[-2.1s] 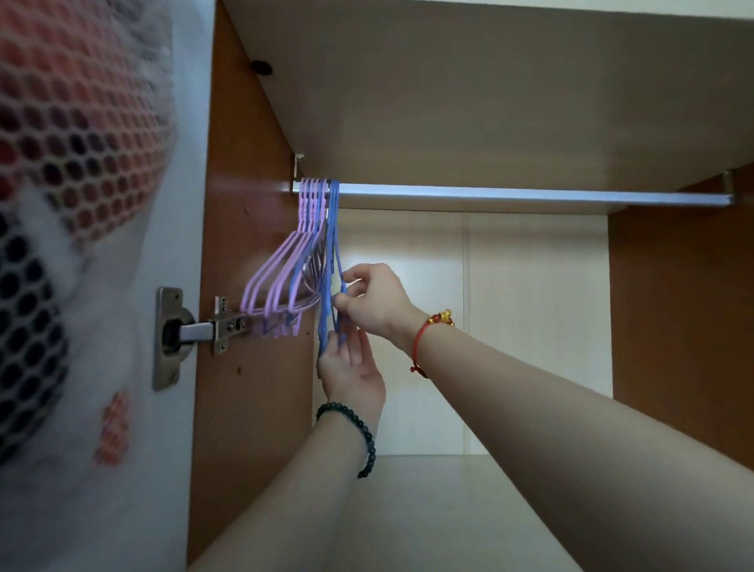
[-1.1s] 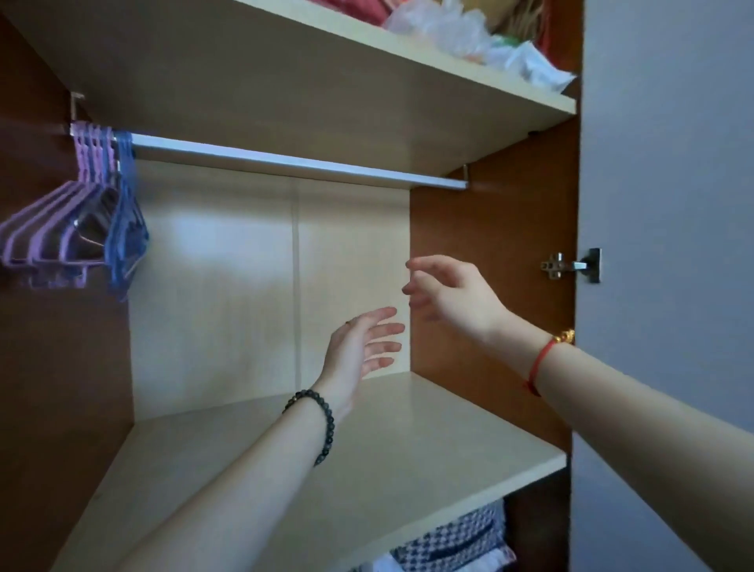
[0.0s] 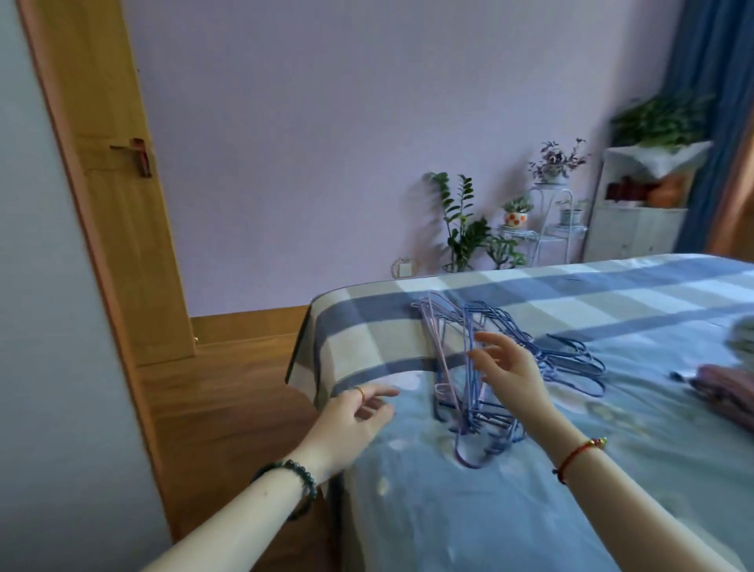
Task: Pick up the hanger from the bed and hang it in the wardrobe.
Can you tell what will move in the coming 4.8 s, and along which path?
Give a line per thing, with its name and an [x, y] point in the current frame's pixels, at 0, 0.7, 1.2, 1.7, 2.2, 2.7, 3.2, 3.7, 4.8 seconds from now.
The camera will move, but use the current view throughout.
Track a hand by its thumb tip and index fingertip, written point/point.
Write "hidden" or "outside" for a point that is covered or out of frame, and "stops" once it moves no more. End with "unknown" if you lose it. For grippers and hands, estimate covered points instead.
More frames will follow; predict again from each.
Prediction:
blue wire hanger: [501, 360] [501, 362] [495, 347] [422, 217] outside hidden hidden hidden hidden
left hand: [393, 404]/[405, 392] [476, 419]/[471, 402] [477, 441]/[468, 415] [380, 339]/[384, 315] outside unknown
right hand: [472, 351]/[467, 338] [509, 414]/[520, 396] [509, 417]/[514, 401] [426, 343]/[437, 325] outside unknown

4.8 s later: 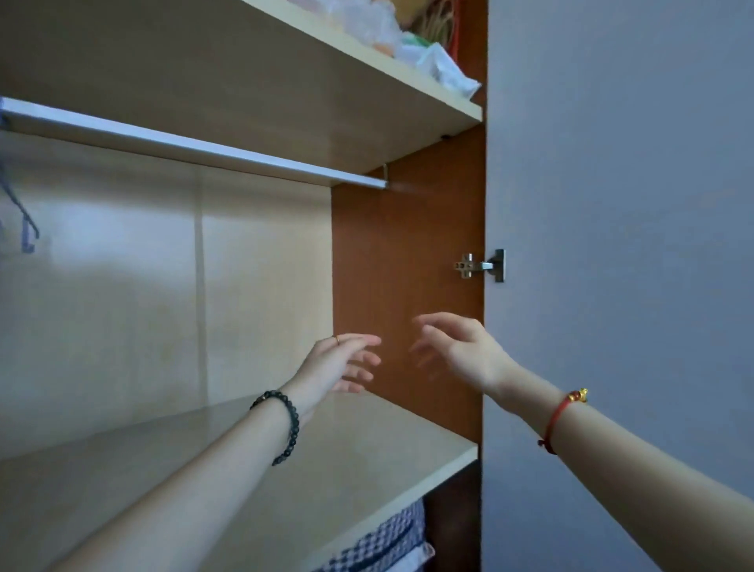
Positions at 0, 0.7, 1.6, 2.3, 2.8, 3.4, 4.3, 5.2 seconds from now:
blue wire hanger: hidden hidden hidden hidden hidden outside [110, 228] outside
left hand: [369, 339]/[383, 342] outside unknown
right hand: [422, 323]/[410, 317] outside unknown

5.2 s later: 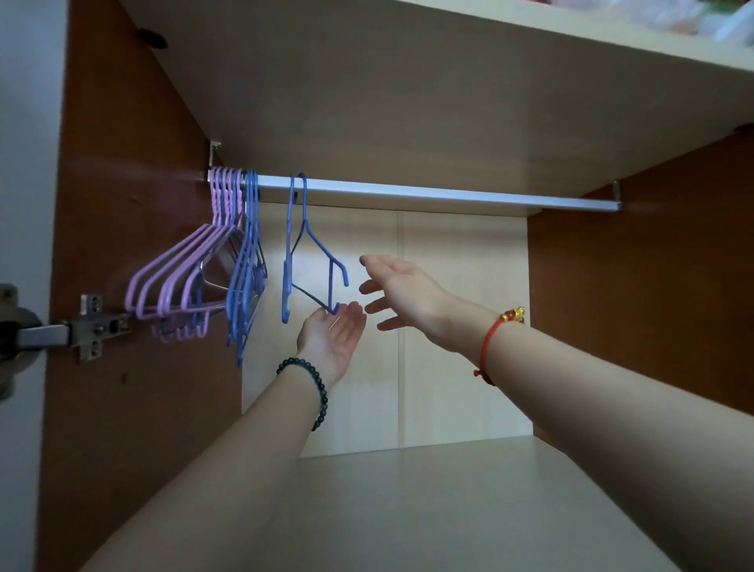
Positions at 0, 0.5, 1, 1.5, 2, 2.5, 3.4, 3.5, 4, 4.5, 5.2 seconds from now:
blue wire hanger: [316, 265] [301, 260] stops
left hand: [332, 310]/[350, 305] [626, 332]/[653, 334] unknown
right hand: [367, 259]/[350, 262] [745, 293]/[698, 287] unknown

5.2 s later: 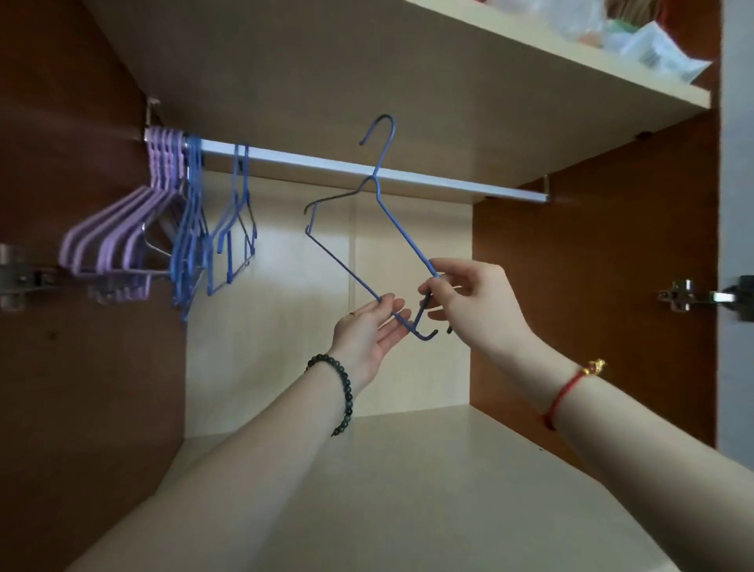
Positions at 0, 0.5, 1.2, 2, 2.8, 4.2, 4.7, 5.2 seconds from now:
blue wire hanger: [371, 242] [300, 226] [268, 238] stops
left hand: [393, 299]/[398, 296] [319, 258]/[324, 256] [403, 325]/[420, 322] unknown
right hand: [434, 276]/[422, 260] [327, 208]/[315, 226] [454, 304]/[446, 295] unknown

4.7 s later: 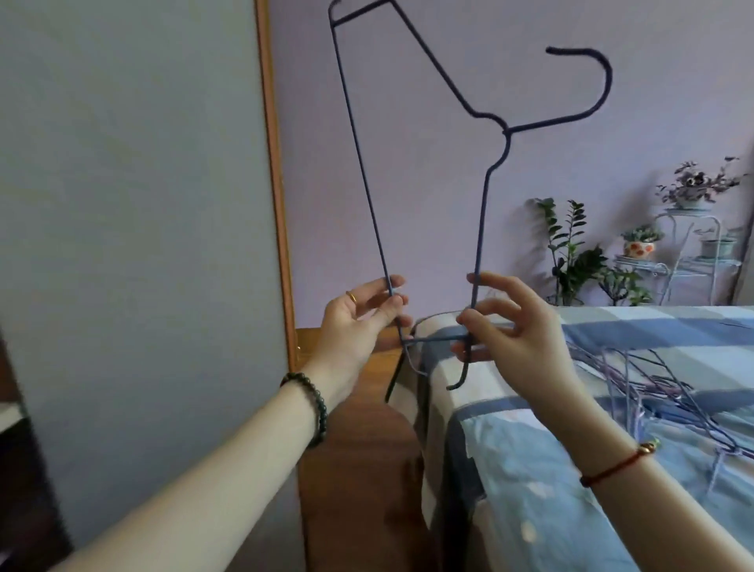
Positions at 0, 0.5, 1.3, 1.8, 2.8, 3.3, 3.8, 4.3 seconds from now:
blue wire hanger: [426, 177] outside hidden hidden hidden hidden hidden hidden
left hand: [402, 299]/[410, 282] outside unknown
right hand: [462, 310]/[463, 278] [17, 223]/outside unknown

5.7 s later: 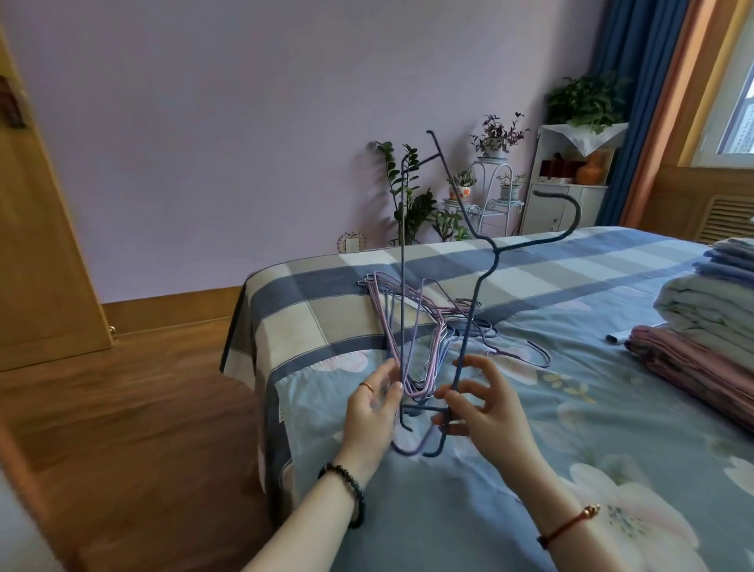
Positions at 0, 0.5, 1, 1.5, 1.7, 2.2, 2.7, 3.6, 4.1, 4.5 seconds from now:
blue wire hanger: [442, 283] [228, 130] hidden hidden hidden hidden hidden hidden hidden hidden
left hand: [399, 385]/[396, 358] [208, 301]/[213, 281] unknown
right hand: [443, 390]/[450, 369] [281, 322]/[280, 287] unknown

